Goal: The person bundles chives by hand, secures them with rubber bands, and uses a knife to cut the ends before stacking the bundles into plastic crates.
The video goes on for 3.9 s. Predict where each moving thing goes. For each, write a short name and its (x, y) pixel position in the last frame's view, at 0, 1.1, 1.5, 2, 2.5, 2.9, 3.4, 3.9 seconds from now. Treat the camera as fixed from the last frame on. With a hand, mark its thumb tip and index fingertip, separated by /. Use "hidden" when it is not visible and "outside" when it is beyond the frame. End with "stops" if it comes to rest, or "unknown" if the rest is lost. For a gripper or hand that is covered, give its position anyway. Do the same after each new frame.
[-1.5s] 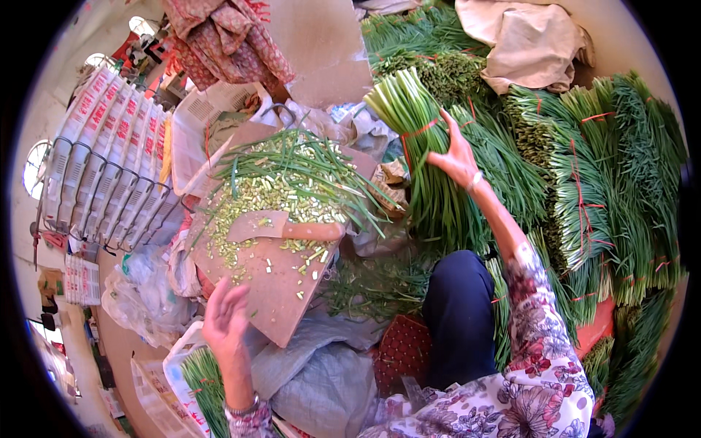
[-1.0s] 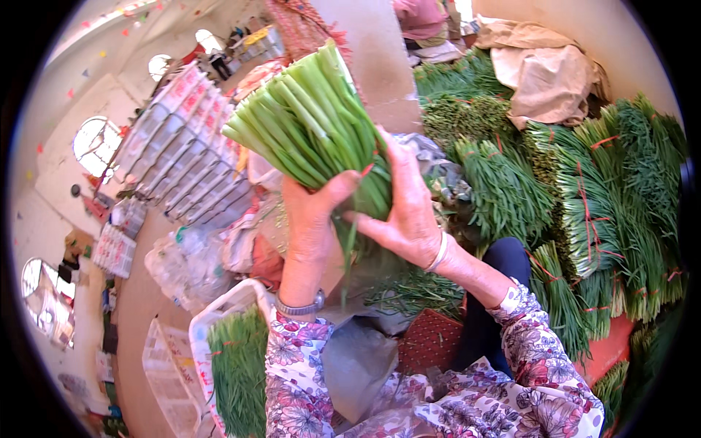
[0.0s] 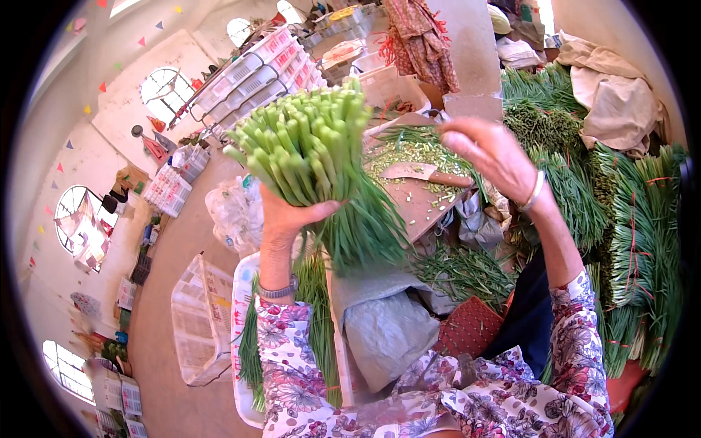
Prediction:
banded chive bundle: (326, 181) (329, 223) (349, 227) (355, 216) (438, 206) (415, 220) (359, 250) (225, 320)
left hand: (334, 206)/(311, 161) (343, 258)/(341, 241) (344, 262)/(340, 247) (346, 258)/(339, 241) (429, 261)/(404, 206) (359, 278)/(368, 258) (330, 315)/(336, 282) (217, 332)/(211, 310)
right hand: (449, 138)/(441, 132) (358, 260)/(363, 225) (381, 218)/(380, 201) (393, 219)/(387, 208) (451, 234)/(416, 232) (427, 258)/(398, 257) (379, 255)/(358, 257) (283, 201)/(274, 210)

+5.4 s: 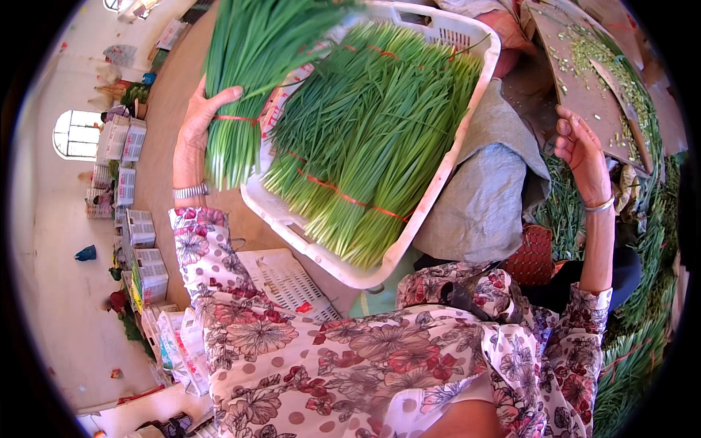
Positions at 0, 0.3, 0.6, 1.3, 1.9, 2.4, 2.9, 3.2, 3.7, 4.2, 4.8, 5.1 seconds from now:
banded chive bundle: (252, 71) (322, 144) (341, 138) (395, 92) (340, 130) stops
banded chive bundle: (654, 273) (654, 273) (654, 273) (654, 273) (629, 248) (679, 222) hidden (633, 54) (564, 69) (538, 61) (526, 61) (529, 60)
wooden-handled knife: (623, 109) (623, 109) (623, 109) (623, 109) (623, 109) (623, 109) (623, 109) (622, 107) (607, 97) (614, 125) (604, 122) (604, 121)
left hand: (244, 92)/(237, 71) (307, 170)/(304, 151) (322, 172)/(322, 152) (357, 75)/(346, 70) (535, 34)/(524, 19) (677, 174)/(671, 142) unknown
right hand: (574, 122)/(557, 109) (570, 138)/(555, 127) (577, 149)/(565, 138) (653, 233)/(651, 222) (634, 224)/(651, 228) unknown

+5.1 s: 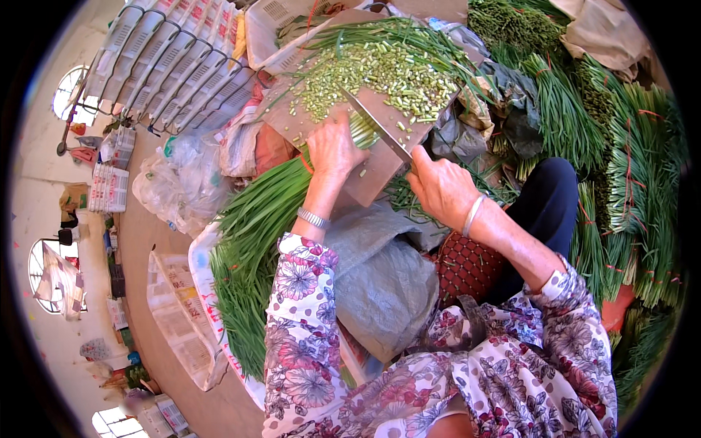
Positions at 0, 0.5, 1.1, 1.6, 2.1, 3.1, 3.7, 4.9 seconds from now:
banded chive bundle: (290, 184) (295, 184) (278, 208) (262, 199) (300, 244) (361, 248) (368, 251) (441, 185)
wooden-handled knife: (381, 131) (346, 110) (357, 82) (374, 98) (404, 130) stops
left hand: (362, 153)/(344, 117) (364, 154)/(347, 124) (373, 170)/(330, 133) (379, 244)/(363, 216) (332, 250)/(312, 216) (374, 269)/(352, 221) (377, 264)/(357, 220) (402, 210)/(392, 181)
right hand: (413, 178)/(422, 166) (381, 143)/(386, 133) (366, 99)/(344, 64) (326, 183)/(288, 139) (373, 257)/(365, 205) (377, 119)/(381, 105) (416, 202)/(407, 189) (441, 198)/(415, 187)

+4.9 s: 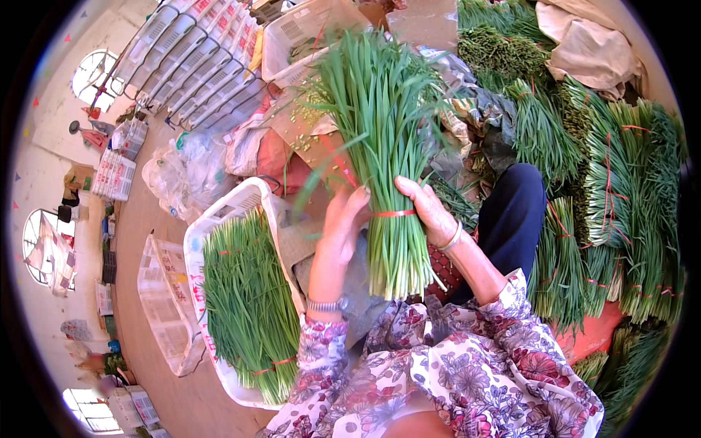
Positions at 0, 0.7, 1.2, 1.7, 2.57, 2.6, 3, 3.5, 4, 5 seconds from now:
banded chive bundle: (386, 159) (368, 169) (346, 155) (332, 238) (356, 237) (354, 237) (358, 244) (372, 239) (375, 242) (339, 223)
left hand: (363, 188)/(362, 171) (350, 176)/(349, 164) (366, 227)/(324, 182) (287, 250)/(314, 195) (303, 248)/(355, 200) (302, 248)/(354, 201) (322, 236)/(366, 202) (347, 231)/(362, 199) (363, 234)/(365, 197) (320, 229)/(326, 190)
right hand: (396, 181)/(380, 177) (386, 149)/(373, 149) (420, 126)/(384, 116) (372, 254)/(362, 251) outside outside (306, 166)/(309, 149) (314, 128)/(309, 111) (339, 166)/(332, 158) (395, 219)/(376, 142)

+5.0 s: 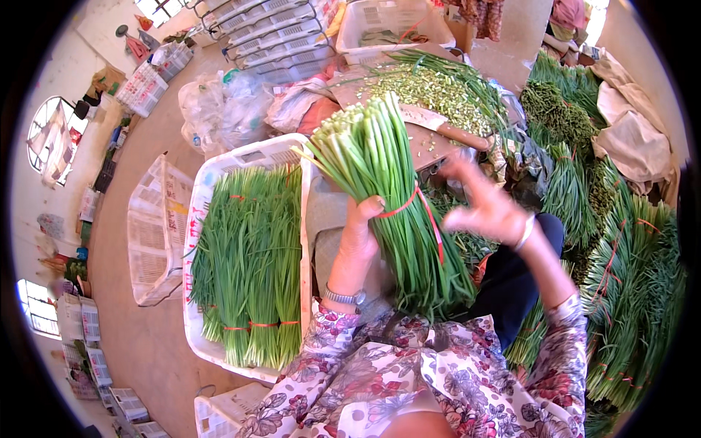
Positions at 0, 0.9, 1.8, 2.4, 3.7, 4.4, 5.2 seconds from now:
banded chive bundle: (230, 285) (230, 285) (253, 288) (235, 288) stops
banded chive bundle: (394, 203) (327, 190) (175, 263) (213, 274) (212, 280) stops
left hand: (379, 200)/(389, 168) (287, 187)/(297, 160) (240, 317)/(245, 326) (222, 316)/(204, 313) (236, 320)/(236, 325) (215, 323)/(218, 324) (249, 284)/(262, 267)
right hand: (446, 218)/(449, 144) (379, 216)/(371, 158) (188, 238)/(158, 257) (237, 288)/(211, 304) (300, 176)/(292, 168) (380, 203)/(372, 194) (405, 206)/(398, 197)

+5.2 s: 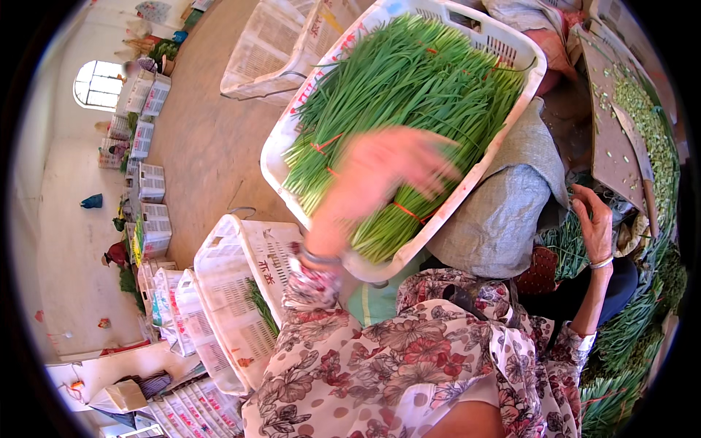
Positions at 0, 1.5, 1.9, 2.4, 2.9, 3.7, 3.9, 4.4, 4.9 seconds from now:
left hand: (426, 160)/(442, 147) outside (324, 136)/(322, 134) (322, 172)/(320, 170) (308, 166)/(310, 168) (384, 115)/(347, 79) (398, 87)/(364, 55) (408, 20)/(398, 13) (464, 137)/(456, 106)
right hand: (577, 202)/(577, 188) (585, 217)/(585, 204) (583, 233)/(584, 220) (582, 232)/(583, 222) (580, 233)/(581, 222) (579, 237)/(581, 226) (581, 244)/(584, 233) (588, 241)/(589, 232) (569, 227)/(570, 218)

